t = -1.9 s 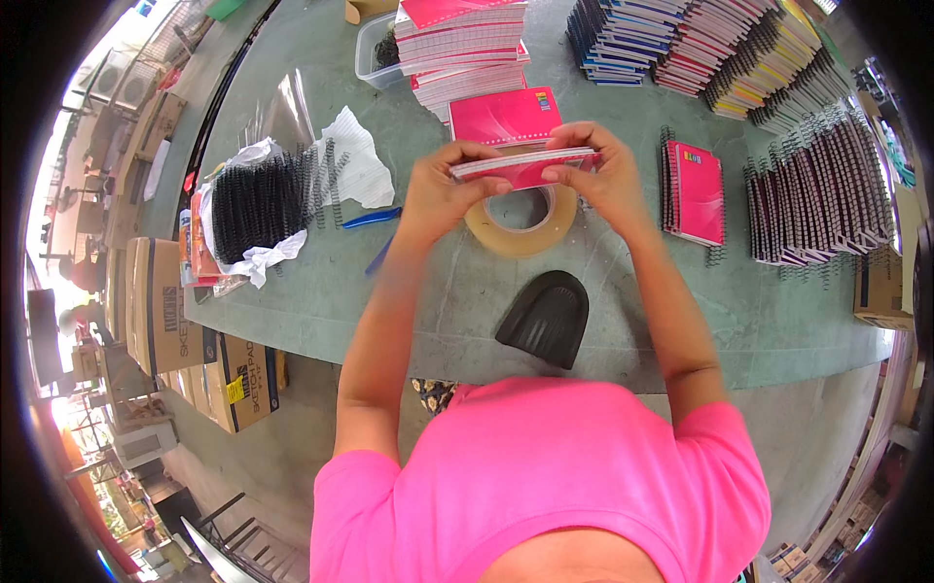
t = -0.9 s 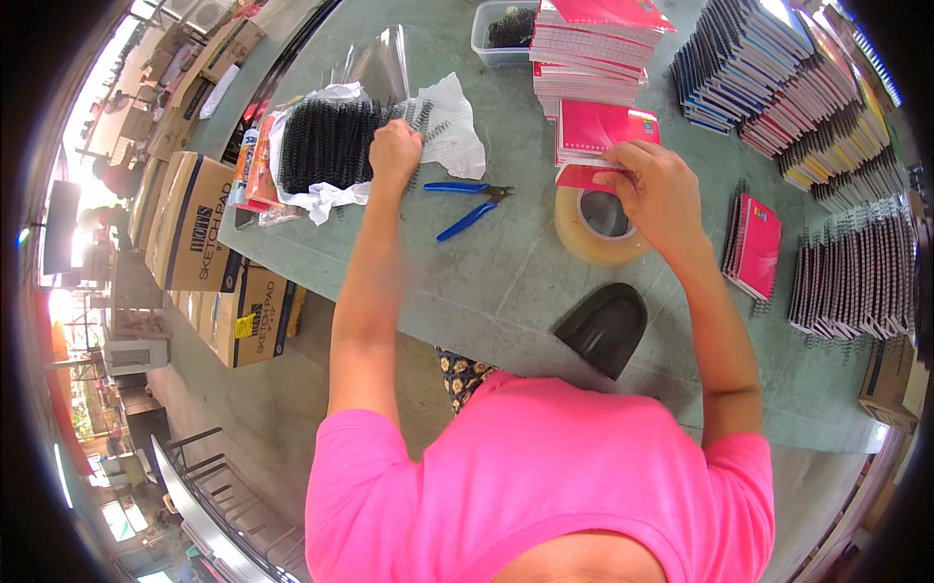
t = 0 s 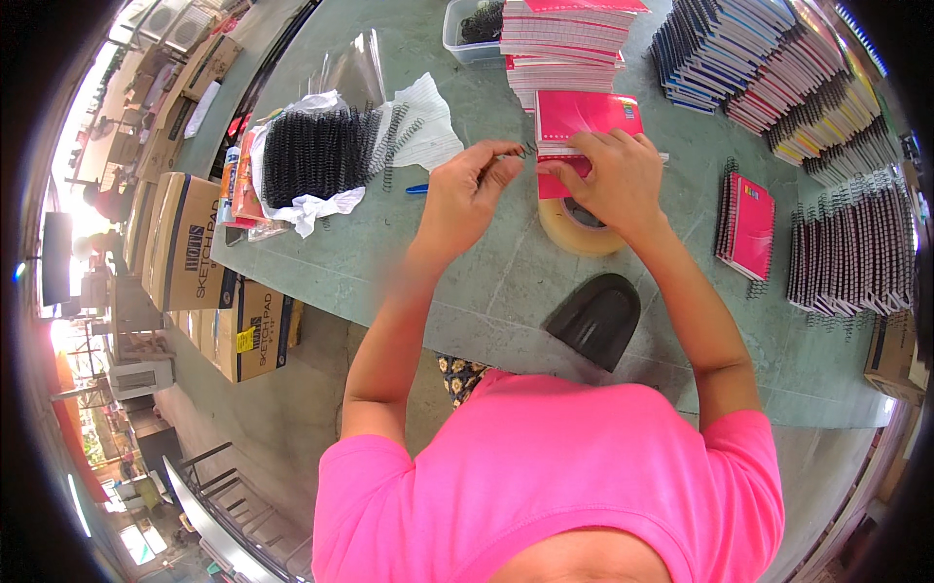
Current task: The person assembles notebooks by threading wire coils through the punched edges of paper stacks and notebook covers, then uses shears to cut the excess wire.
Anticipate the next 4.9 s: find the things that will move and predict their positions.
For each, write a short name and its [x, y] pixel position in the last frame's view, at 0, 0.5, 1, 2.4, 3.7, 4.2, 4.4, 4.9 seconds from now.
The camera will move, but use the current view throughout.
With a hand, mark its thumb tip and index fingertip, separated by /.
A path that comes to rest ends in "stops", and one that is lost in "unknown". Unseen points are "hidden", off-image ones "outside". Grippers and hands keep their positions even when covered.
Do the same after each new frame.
pink-covered notebook: [584, 169] [586, 174] [583, 176] [599, 171] [616, 176] [619, 194] [580, 166] [597, 175]
black rubber pad: [595, 319] [595, 319] [595, 319] [554, 190] [602, 206] [604, 192] [610, 265] [589, 284]
black wire coil: [514, 152] [524, 167] [521, 165] [496, 128] [539, 145] [549, 158] [537, 150] [567, 170]
left hand: [519, 165]/[514, 153] [528, 175]/[517, 172] [529, 169]/[518, 160] [532, 195]/[539, 155] [583, 177]/[594, 147] [589, 177]/[603, 146] [610, 244]/[617, 211] [599, 177]/[599, 155]
right hand: [549, 166]/[572, 150] [572, 170]/[560, 159] [563, 174]/[555, 157] [617, 170]/[613, 159] [615, 190]/[609, 169] [616, 194]/[607, 167] [624, 181]/[613, 157] [619, 191]/[613, 172]

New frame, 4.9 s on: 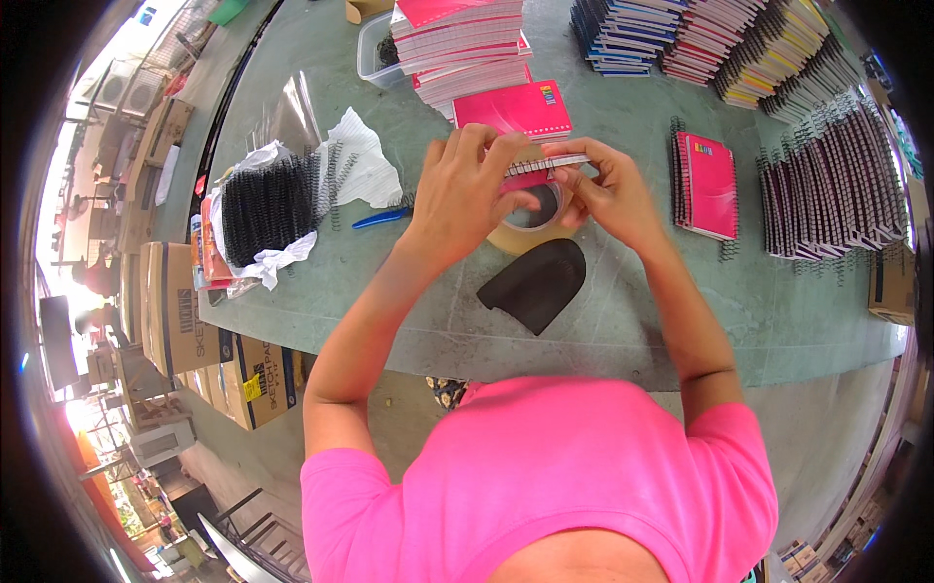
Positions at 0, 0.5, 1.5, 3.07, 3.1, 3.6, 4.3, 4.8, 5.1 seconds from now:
pink-covered notebook: [525, 172] [527, 174] [524, 167] [489, 163] [490, 163] [529, 172] [719, 185] [711, 184] [711, 184]
pink-covered notebook: [512, 109] [512, 109] [512, 109] [512, 109] [512, 109] [512, 109] [512, 109] [512, 109] [545, 115]
black wire coil: [489, 176] [488, 174] [490, 158] [490, 150] [490, 150] [514, 161] [694, 169] [688, 178] hidden
left hand: [525, 174]/[518, 153] [521, 178]/[513, 167] [509, 179]/[495, 156] [573, 179]/[574, 157] [572, 179]/[575, 159] [500, 175]/[505, 151] [521, 162]/[519, 128] [477, 163]/[476, 144] [439, 180]/[435, 155]
right hand: [554, 182]/[546, 163] [550, 175]/[539, 158] [544, 167]/[540, 143] [569, 175]/[556, 168] [570, 176]/[556, 169] [571, 184]/[565, 167] [670, 206]/[701, 173] [584, 114]/[598, 103] [576, 112]/[578, 102]

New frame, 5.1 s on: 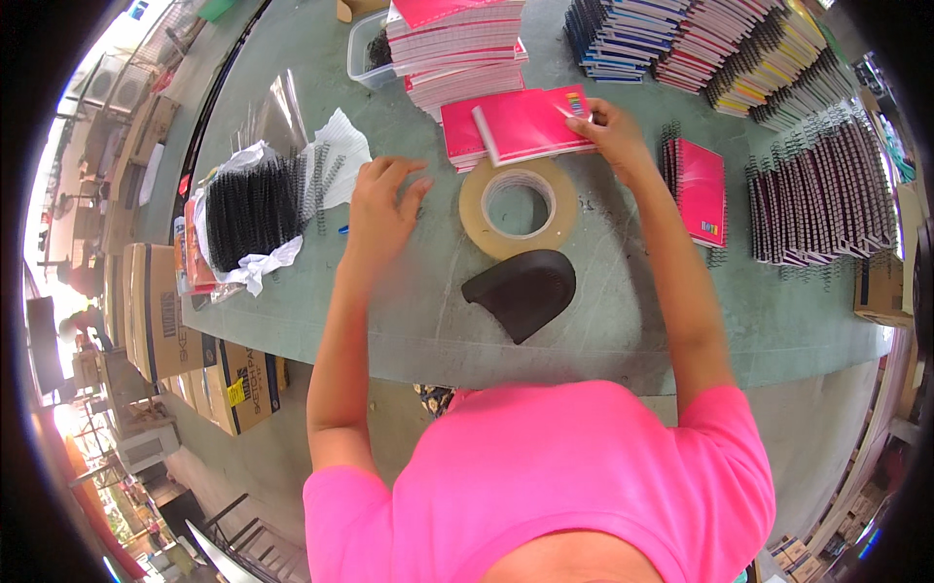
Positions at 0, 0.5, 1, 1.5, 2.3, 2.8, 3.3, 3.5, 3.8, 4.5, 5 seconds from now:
pink-covered notebook: [534, 122] [533, 139] [515, 168] [505, 190] [493, 188] [495, 179] stops
black wire coil: hidden hidden hidden hidden [302, 159] [428, 199] [430, 190] [429, 184] [427, 196] [424, 198] [417, 192]
left hand: [427, 188]/[423, 163] [460, 159]/[470, 134] [481, 181]/[479, 144] [498, 203]/[493, 174] [312, 162]/[306, 151] [446, 196]/[436, 187] [438, 198]/[432, 180] [438, 190]/[431, 181] [448, 201]/[443, 195] [445, 193]/[432, 180] [497, 295]/[495, 259]
right hand: [565, 119]/[567, 109] [587, 157]/[612, 104] [532, 181]/[531, 159] [512, 166]/[520, 130] [487, 186]/[488, 173] [473, 174]/[467, 162] [478, 184]/[472, 172] [465, 179]/[461, 167] [488, 189]/[472, 175] [459, 188]/[463, 167] [528, 168]/[521, 151]

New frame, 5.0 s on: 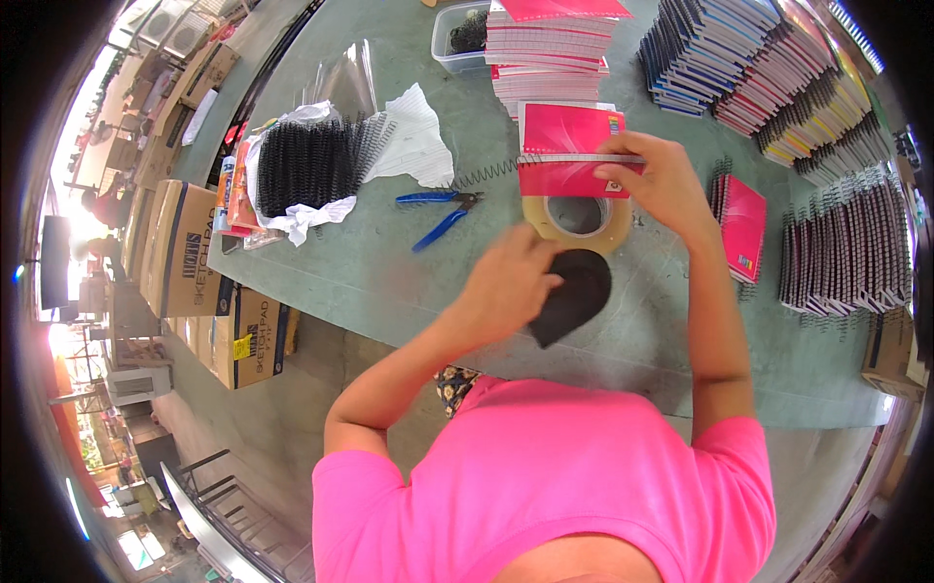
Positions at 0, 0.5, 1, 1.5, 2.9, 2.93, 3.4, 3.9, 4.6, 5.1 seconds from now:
pink-covered notebook: [578, 172] [581, 174] [592, 176] [605, 182] [582, 181] [583, 180] [591, 194] [693, 177] [751, 232] [751, 232]
pink-covered notebook: [572, 127] [572, 127] [572, 127] [572, 127] [572, 127] [572, 127] [572, 127] [572, 127] [572, 127] [597, 132]
black rubber pad: [569, 294] [527, 211] [549, 187] [578, 177] [578, 316] stops
black wire coil: [493, 171] [502, 158] [538, 150] hidden [571, 171] [572, 170] [562, 184] [712, 198] [731, 225] [731, 225]
left hand: [549, 285]/[556, 250] [520, 191]/[535, 160] [540, 161]/[548, 136] [562, 162]/[576, 134] [619, 192]/[627, 174] [624, 193]/[631, 175] [633, 201]/[641, 189] [672, 253]/[694, 222] [614, 209]/[623, 191] [560, 143]/[546, 133]
right hand: [602, 172]/[598, 155] [599, 175]/[592, 162] [598, 177]/[592, 163] [603, 187]/[598, 166] [619, 198]/[612, 186] [621, 199]/[612, 185] [623, 203]/[615, 183] [697, 197]/[701, 171] [767, 235]/[787, 222] [623, 136]/[622, 135]

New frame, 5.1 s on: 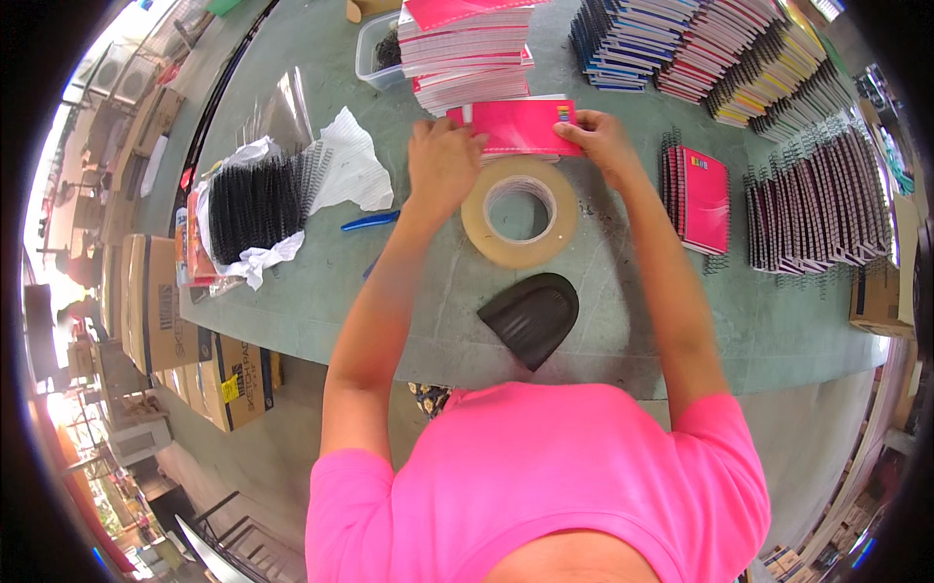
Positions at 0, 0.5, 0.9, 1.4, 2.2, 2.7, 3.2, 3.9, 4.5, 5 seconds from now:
pink-covered notebook: [522, 127] [519, 140] [512, 169] [503, 180] [494, 179] [493, 176] [508, 180] [501, 178] stops
black wire coil: hidden hidden hidden hidden [345, 175] [340, 186] [416, 202] [441, 223] [435, 176] [431, 180]
black wire coil: hidden hidden hidden hidden [346, 185] [341, 199] [334, 219] stops
left hand: [487, 145]/[472, 137] [485, 159]/[486, 131] [498, 183]/[483, 154] [503, 199]/[503, 173] [322, 209]/[314, 211] [357, 163]/[350, 140] [433, 216]/[408, 191] [412, 204]/[394, 212] [435, 187]/[427, 181] [449, 174]/[430, 164]
right hand: [552, 124]/[552, 123] [589, 137]/[601, 98] [538, 161]/[546, 134] [494, 201]/[492, 157] [497, 175]/[496, 162] [474, 174]/[471, 163] [446, 195]/[465, 180] [473, 183]/[471, 170] [469, 163]/[463, 152] [471, 173]/[456, 161]

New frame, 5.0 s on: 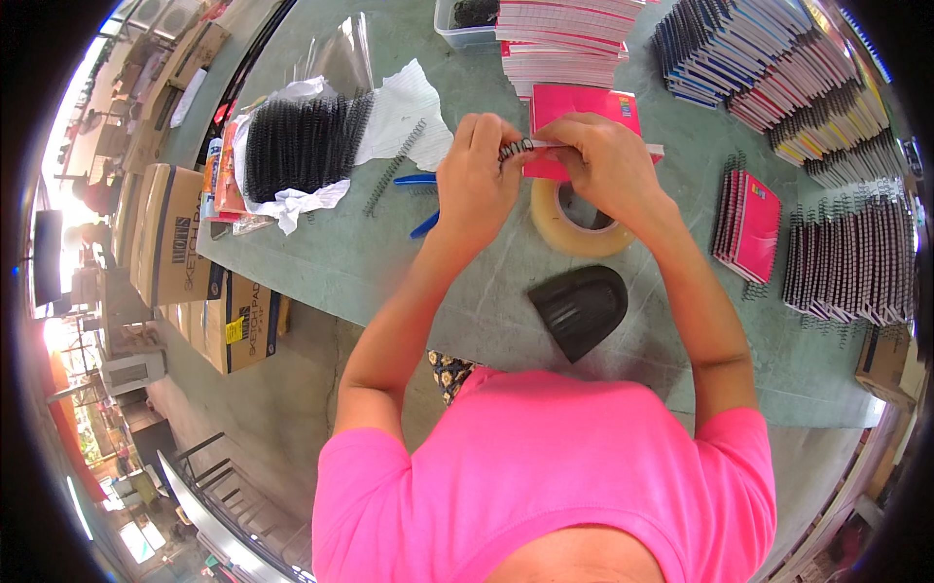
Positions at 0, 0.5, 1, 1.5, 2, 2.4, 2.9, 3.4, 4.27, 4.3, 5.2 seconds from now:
pink-covered notebook: [584, 159] [582, 165] [577, 164] [575, 151] [596, 160] [603, 158] [620, 170] [638, 172] [598, 165] [597, 165] [763, 231]
black rubber pad: [579, 310] [579, 310] [579, 310] [543, 206] [541, 148] [576, 202] [607, 165] [622, 196] [607, 297] stops
black wire coil: [508, 150] [494, 159] [499, 160] [475, 136] [515, 136] [553, 138] [559, 133] [566, 127] [576, 150] [576, 151] [741, 214]
left hand: [530, 149]/[511, 134] [517, 167]/[505, 141] [520, 165]/[502, 149] [527, 209]/[507, 152] [517, 142]/[532, 106] [577, 179]/[600, 151] [592, 142]/[608, 114] [616, 154]/[635, 127] [638, 177]/[641, 157] [639, 178]/[642, 159] [592, 127]/[598, 105]
right hand: [553, 152]/[539, 137] [543, 172]/[531, 152] [540, 164]/[537, 149] [596, 149]/[594, 128] [618, 169]/[612, 153] [612, 165]/[607, 151] [621, 179]/[612, 156] [626, 180]/[612, 156] [632, 187]/[624, 172] [632, 187]/[624, 172] [757, 266]/[761, 242]

